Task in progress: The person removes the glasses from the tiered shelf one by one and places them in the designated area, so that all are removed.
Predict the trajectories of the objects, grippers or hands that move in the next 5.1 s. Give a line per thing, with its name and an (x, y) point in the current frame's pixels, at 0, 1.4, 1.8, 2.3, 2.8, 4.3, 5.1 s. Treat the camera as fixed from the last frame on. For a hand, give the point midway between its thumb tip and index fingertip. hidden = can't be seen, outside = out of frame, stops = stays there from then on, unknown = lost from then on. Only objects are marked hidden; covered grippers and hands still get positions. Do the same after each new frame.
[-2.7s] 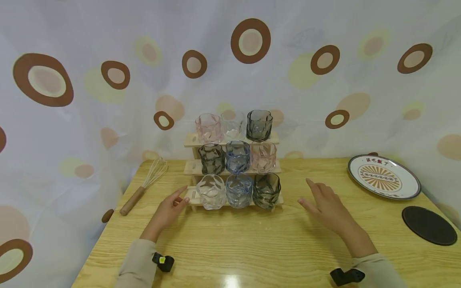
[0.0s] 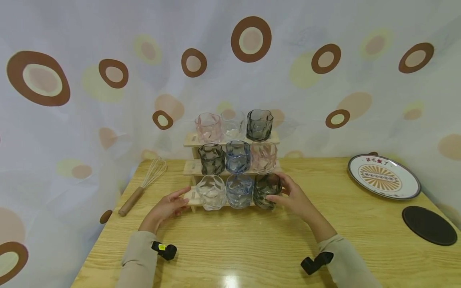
dark gray glass: (267, 190) (301, 177) (298, 167) (292, 159) stops
right hand: (273, 181) (307, 169) (305, 160) (300, 152) (295, 152) (300, 154) (303, 167)

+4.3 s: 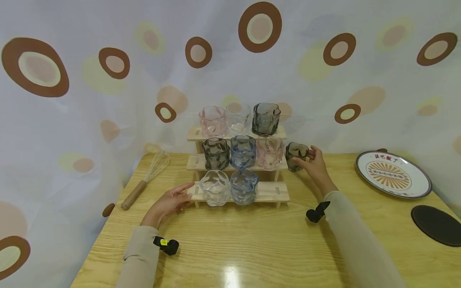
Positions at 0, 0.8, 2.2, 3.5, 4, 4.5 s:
blue glass: (243, 187) (243, 187) (243, 187) (244, 186) (246, 189) (261, 190)
right hand: (306, 150) (310, 164) (260, 181) (250, 178) (253, 179) (269, 182)

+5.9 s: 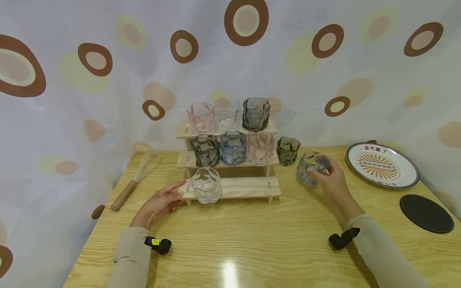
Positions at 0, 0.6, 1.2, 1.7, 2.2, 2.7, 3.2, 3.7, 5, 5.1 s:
blue glass: (312, 168) (312, 155) (312, 151) stops
right hand: (314, 160) (316, 147) (318, 143) (314, 144) (314, 145) (316, 145) (326, 140) (323, 150) (248, 184) (243, 184)

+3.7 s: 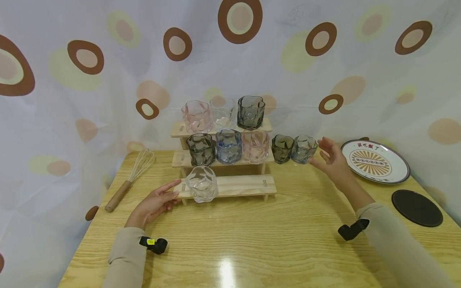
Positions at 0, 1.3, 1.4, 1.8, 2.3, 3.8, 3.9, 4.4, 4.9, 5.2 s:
clear glass: (202, 184) (202, 184) (202, 184) (202, 184) (202, 184) (213, 188) (216, 189) (238, 192) (275, 189) (298, 182)
right hand: (318, 147) (243, 182) (239, 182) (223, 178) (212, 177) (220, 183) (222, 183) (244, 185) (281, 181) (303, 173)

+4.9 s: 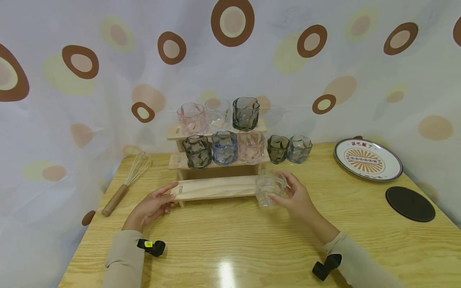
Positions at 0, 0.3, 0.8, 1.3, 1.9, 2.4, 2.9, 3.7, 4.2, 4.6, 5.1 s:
clear glass: (271, 189) (294, 181) (321, 165) (324, 157) (320, 150) stops
right hand: (276, 181) (298, 172) (326, 158) (327, 151) (326, 144) (323, 145) (323, 147) (333, 143) (336, 141) (328, 141) (304, 146)

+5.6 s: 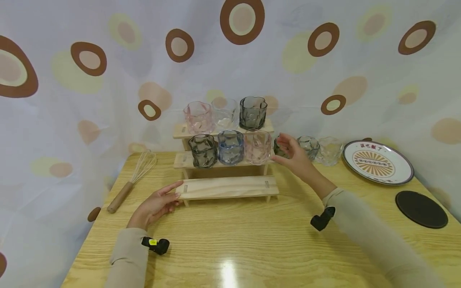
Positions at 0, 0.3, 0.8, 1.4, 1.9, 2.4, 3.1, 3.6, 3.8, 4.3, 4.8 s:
pink glass: (258, 147) (258, 147) (258, 148) (259, 147) (259, 148) (271, 151) (294, 152) (296, 164) (293, 166) (289, 167) (288, 166)
right hand: (280, 145) (271, 143) (263, 140) (262, 139) (262, 139) (276, 143) (300, 146) (300, 159) (297, 162) (294, 162) (293, 161)

